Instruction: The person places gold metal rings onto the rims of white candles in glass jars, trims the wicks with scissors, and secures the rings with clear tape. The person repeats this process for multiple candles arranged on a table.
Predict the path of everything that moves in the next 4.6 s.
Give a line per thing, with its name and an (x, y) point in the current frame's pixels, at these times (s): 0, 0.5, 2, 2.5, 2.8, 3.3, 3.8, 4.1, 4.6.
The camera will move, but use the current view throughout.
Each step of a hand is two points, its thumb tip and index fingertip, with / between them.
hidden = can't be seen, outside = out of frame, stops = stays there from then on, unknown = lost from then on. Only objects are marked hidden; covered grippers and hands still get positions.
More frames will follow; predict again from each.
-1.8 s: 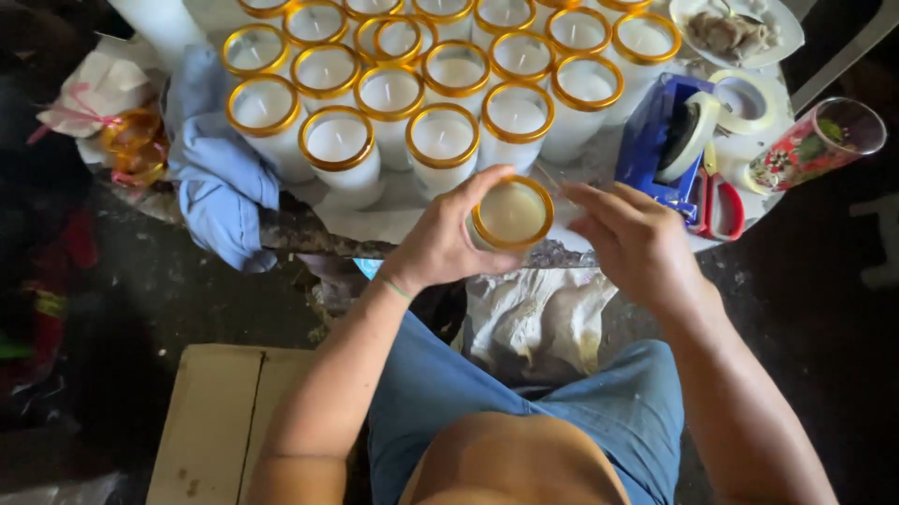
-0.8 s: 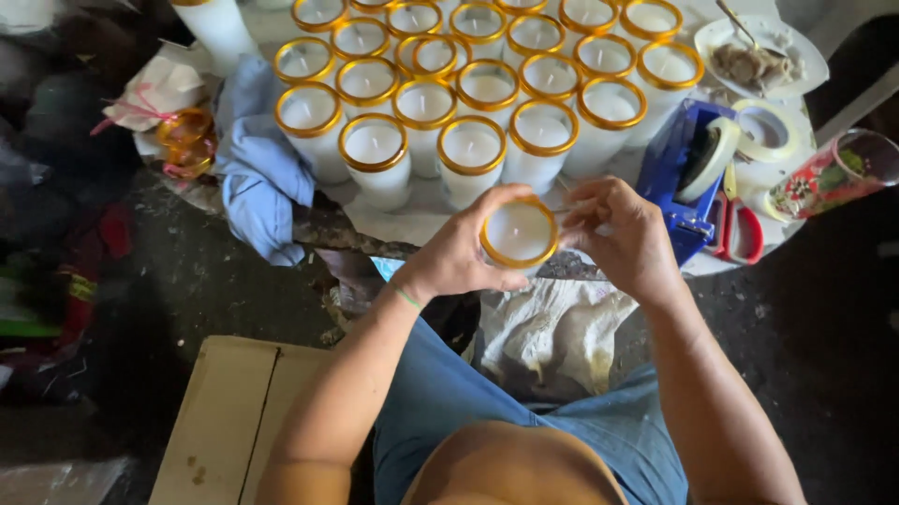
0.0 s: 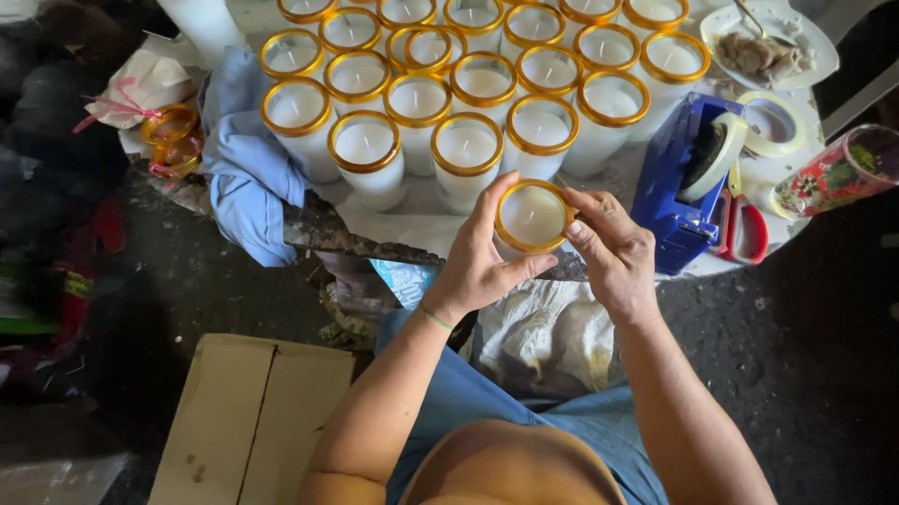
white jar candle with gold rim: (532, 222) (415, 210) (396, 170) stops
white candle in glass jar: hidden hidden outside outside outside (499, 242) (534, 225) (532, 229) (540, 226)
gold metal ring: (420, 48) (420, 48) (420, 48) (420, 48) (420, 48) (420, 48) (420, 48) (425, 53) (541, 242)
left hand: (555, 260)/(515, 168) (449, 231)/(361, 185) outside outside unknown
right hand: (564, 223)/(568, 186) (552, 238)/(555, 207) unknown

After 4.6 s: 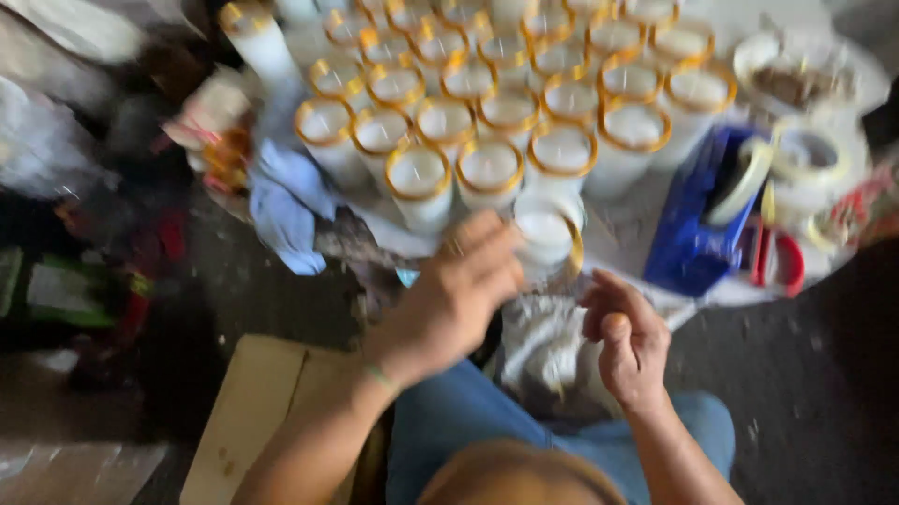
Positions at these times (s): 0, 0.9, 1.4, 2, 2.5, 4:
white candle in glass jar: (545, 234) (531, 281) (518, 290) (512, 289) (511, 287) (432, 283)
gold metal ring: (551, 252) (616, 342) (562, 293) (580, 253) (598, 223) (445, 228)
left hand: (515, 264)/(512, 270) (530, 305)/(539, 270) (493, 282)/(490, 313) (492, 261)/(498, 276) (492, 274)/(494, 286) (485, 287)/(524, 265)
right hand: (615, 307)/(591, 275) (607, 380)/(647, 314) (557, 343)/(594, 261) (568, 289)/(600, 221) (564, 269)/(607, 218) (449, 270)/(461, 223)

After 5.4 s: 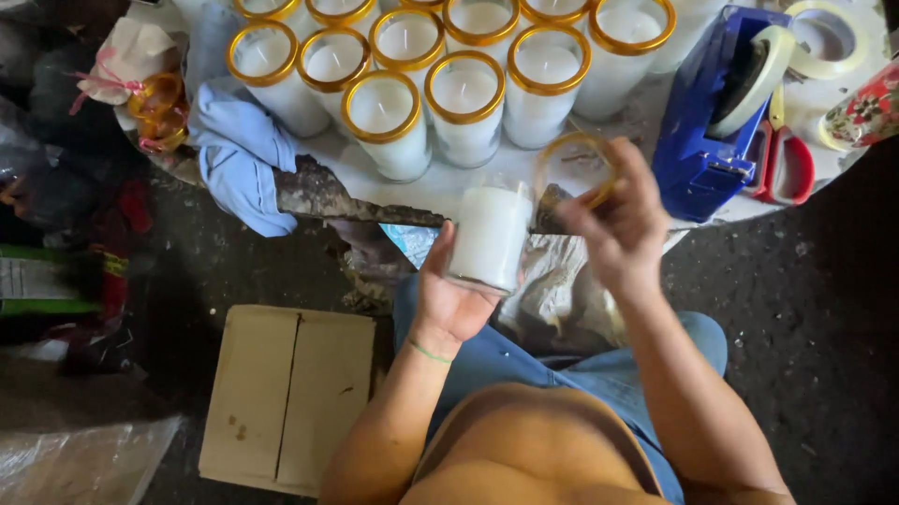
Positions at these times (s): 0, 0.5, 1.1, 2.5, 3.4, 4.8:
white candle in glass jar: (490, 236) (499, 243) (494, 245) (511, 238) (534, 178) (551, 171)
gold metal ring: (577, 174) (515, 228) (527, 228) (650, 191) (539, 169) (552, 156)
left hand: (451, 218)/(498, 217) (456, 222)/(503, 222) (452, 224)/(501, 220) (524, 272)/(508, 202) (562, 228)/(511, 132) (568, 209)/(530, 117)
right hand: (549, 226)/(598, 162) (529, 258)/(565, 177) (532, 264)/(573, 185) (652, 211)/(722, 161) (558, 134)/(546, 123) (571, 199)/(600, 127)

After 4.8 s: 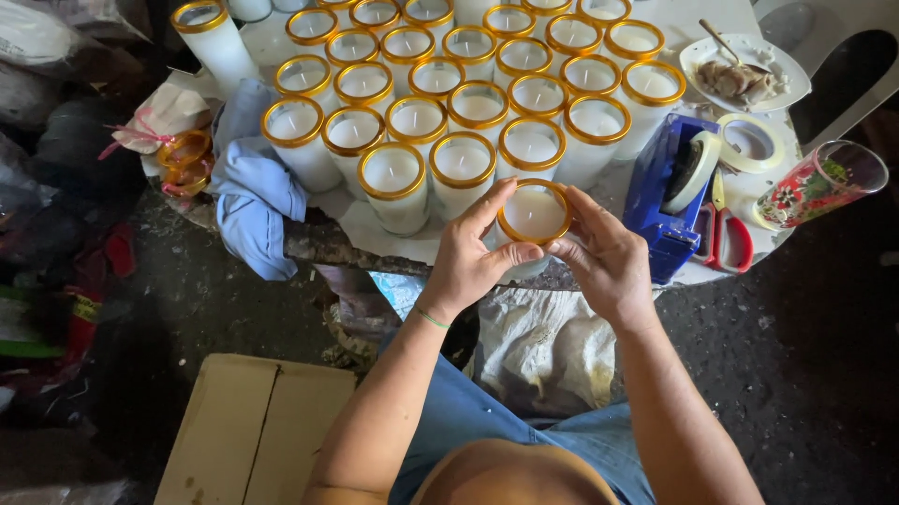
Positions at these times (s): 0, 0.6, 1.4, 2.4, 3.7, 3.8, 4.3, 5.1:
gold metal ring: (534, 212) (536, 213) (536, 213) (536, 213) (524, 228) (519, 213) (525, 225) (523, 217)
strip of clear tape: hidden hidden (623, 350) (544, 273) (567, 223) (560, 224) (575, 219) (566, 264)
left hand: (547, 254)/(516, 179) (540, 275)/(489, 194) (668, 251)/(668, 266) (460, 237)/(466, 234) (523, 276)/(506, 184) (522, 264)/(481, 175) (541, 274)/(520, 180) (550, 259)/(504, 185)
right hand: (549, 247)/(572, 190) (680, 222)/(706, 197) (591, 430)/(603, 436) (632, 316)/(639, 311) (574, 239)/(557, 201) (565, 257)/(560, 210) (583, 248)/(581, 235) (560, 283)/(561, 295)

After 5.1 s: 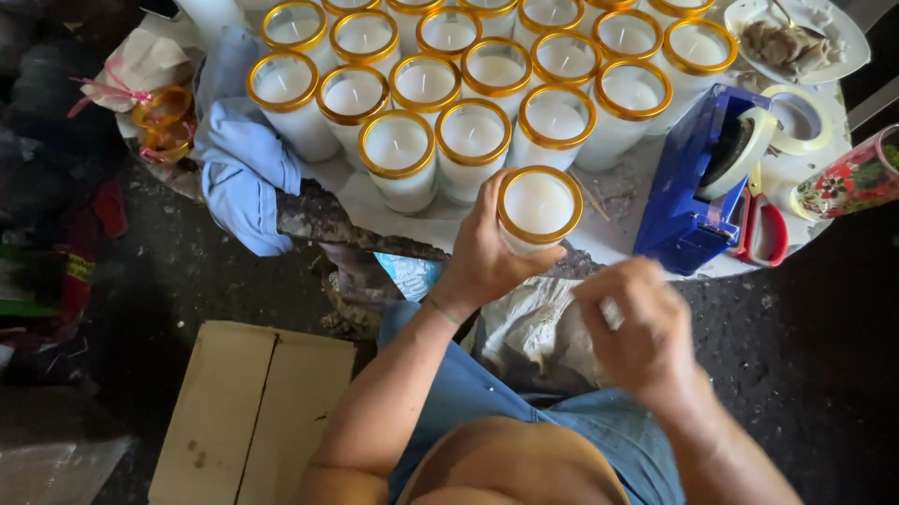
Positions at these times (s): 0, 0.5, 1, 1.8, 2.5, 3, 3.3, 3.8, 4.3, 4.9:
white candle in glass jar: (537, 212) (539, 220) (546, 215) (529, 210) (514, 181) stops
gold metal ring: (539, 205) (542, 213) (548, 210) (531, 196) (516, 168) (515, 159) stops
strip of clear tape: (584, 260) (585, 216) hidden hidden hidden hidden hidden hidden hidden hidden
left hand: (566, 252)/(519, 166) (538, 271)/(533, 166) (572, 260)/(540, 169) (513, 252)/(446, 216) (495, 230)/(442, 203) (476, 215)/(436, 197) (467, 215)/(441, 205) (461, 219)/(439, 204) outside outside
right hand: (576, 282)/(577, 296) (575, 228)/(594, 184) (582, 223)/(590, 188) (532, 254)/(568, 194) (496, 226)/(538, 171) (545, 230)/(566, 200) (538, 241)/(543, 216) (537, 247)/(543, 218) (535, 250)/(540, 226) (573, 279)/(575, 296)

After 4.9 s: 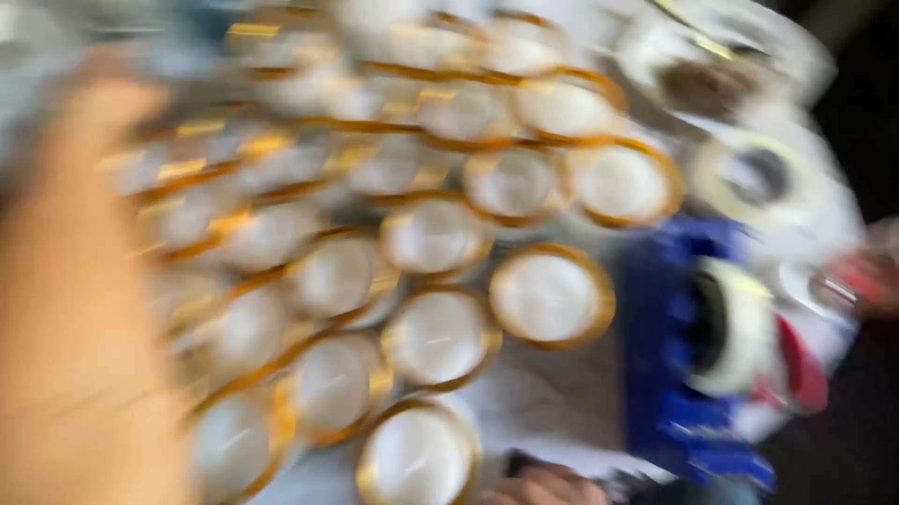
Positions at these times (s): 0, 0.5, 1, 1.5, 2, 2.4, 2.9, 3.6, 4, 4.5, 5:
red-handled scissors: (789, 362) (789, 362) (789, 362) (768, 365) (762, 352) outside outside outside outside (789, 377) outside
right hand: (566, 479)/(576, 501) (505, 504)/(484, 482) outside (788, 398)/(822, 385) (775, 401)/(784, 352) outside outside outside outside (789, 386)/(799, 363) outside

